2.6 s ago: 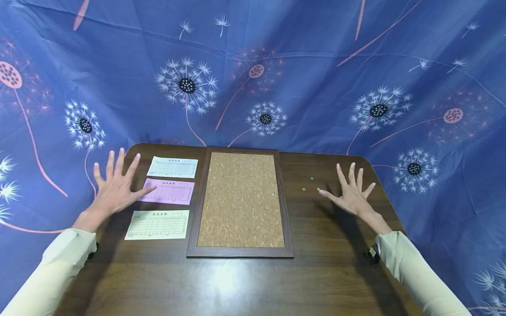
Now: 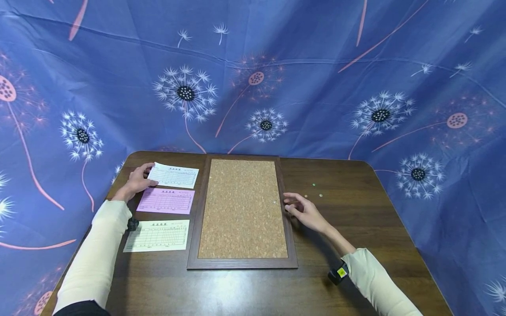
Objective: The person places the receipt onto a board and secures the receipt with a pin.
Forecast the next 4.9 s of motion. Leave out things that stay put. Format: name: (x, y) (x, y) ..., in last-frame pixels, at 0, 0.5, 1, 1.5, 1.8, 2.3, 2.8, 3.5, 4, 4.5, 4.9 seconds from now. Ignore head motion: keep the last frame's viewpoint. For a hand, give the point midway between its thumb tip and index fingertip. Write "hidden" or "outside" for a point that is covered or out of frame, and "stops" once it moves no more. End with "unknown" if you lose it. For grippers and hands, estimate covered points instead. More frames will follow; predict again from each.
white paper receipt: (173, 176) (172, 176) (171, 176) (172, 176) (170, 170) (176, 168) (200, 172) (219, 175) (227, 177) (234, 179) (239, 179)
left hand: (157, 174) (153, 175) (150, 173) (151, 175) (148, 171) (156, 169) (178, 168) (198, 170) (205, 172) (212, 177) (218, 177)
right hand: (290, 202) (291, 202) (289, 204) (290, 204) (290, 204) (284, 202) (263, 197) (244, 185) (251, 187) (262, 185) (268, 184)

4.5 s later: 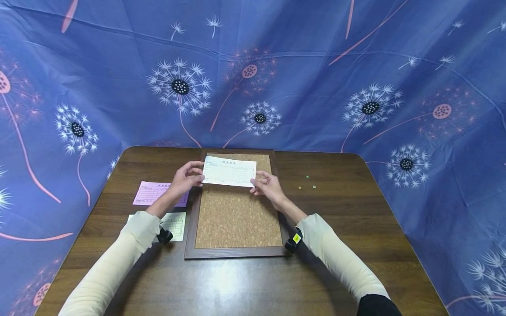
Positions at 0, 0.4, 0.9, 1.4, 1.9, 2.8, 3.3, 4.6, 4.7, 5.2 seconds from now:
white paper receipt: (229, 172) (234, 172) (237, 164) (237, 162) (238, 164) stops
left hand: (207, 171) (213, 170) (217, 165) (220, 161) (221, 161) (221, 164) (221, 167) stops
right hand: (257, 177) (262, 176) (264, 167) (262, 160) (263, 164) (261, 167) (262, 168) (289, 185) (293, 184) (319, 184)

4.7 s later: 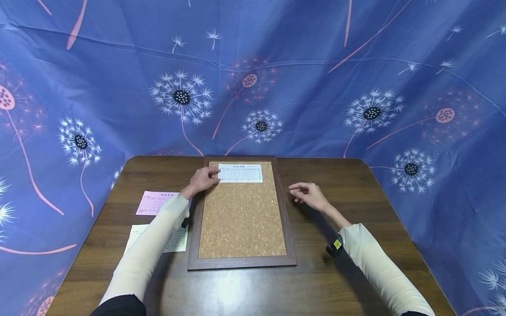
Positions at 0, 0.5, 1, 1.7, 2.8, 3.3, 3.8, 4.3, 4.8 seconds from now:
right hand: (296, 191) (322, 190) (326, 195) (323, 194) (327, 196) (326, 198) (321, 196) (324, 199) (326, 202)

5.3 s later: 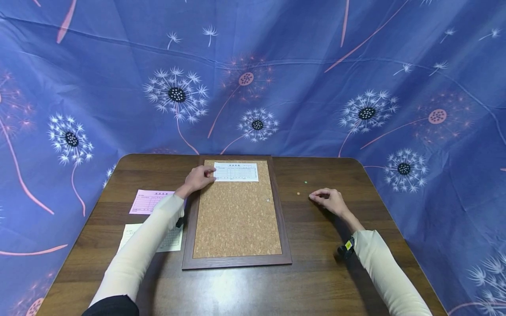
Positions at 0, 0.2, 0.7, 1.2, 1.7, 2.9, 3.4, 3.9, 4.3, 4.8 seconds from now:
small pale push pin: (309, 197) (308, 193) (295, 185) (273, 175) (249, 180) (238, 181) (236, 183) (235, 184) (237, 183) (239, 181)
right hand: (317, 197) (316, 195) (303, 187) (279, 176) (254, 180) (242, 182) (240, 184) (239, 184) (241, 185) (244, 182)

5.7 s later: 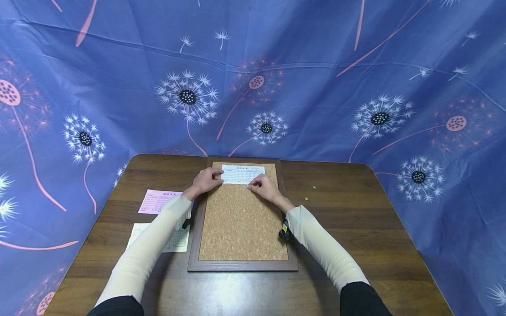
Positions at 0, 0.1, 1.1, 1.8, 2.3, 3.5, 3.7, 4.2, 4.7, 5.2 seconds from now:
small pale push pin: (248, 185) (248, 184) (245, 169) stops
right hand: (252, 187) (252, 185) (250, 168) stops

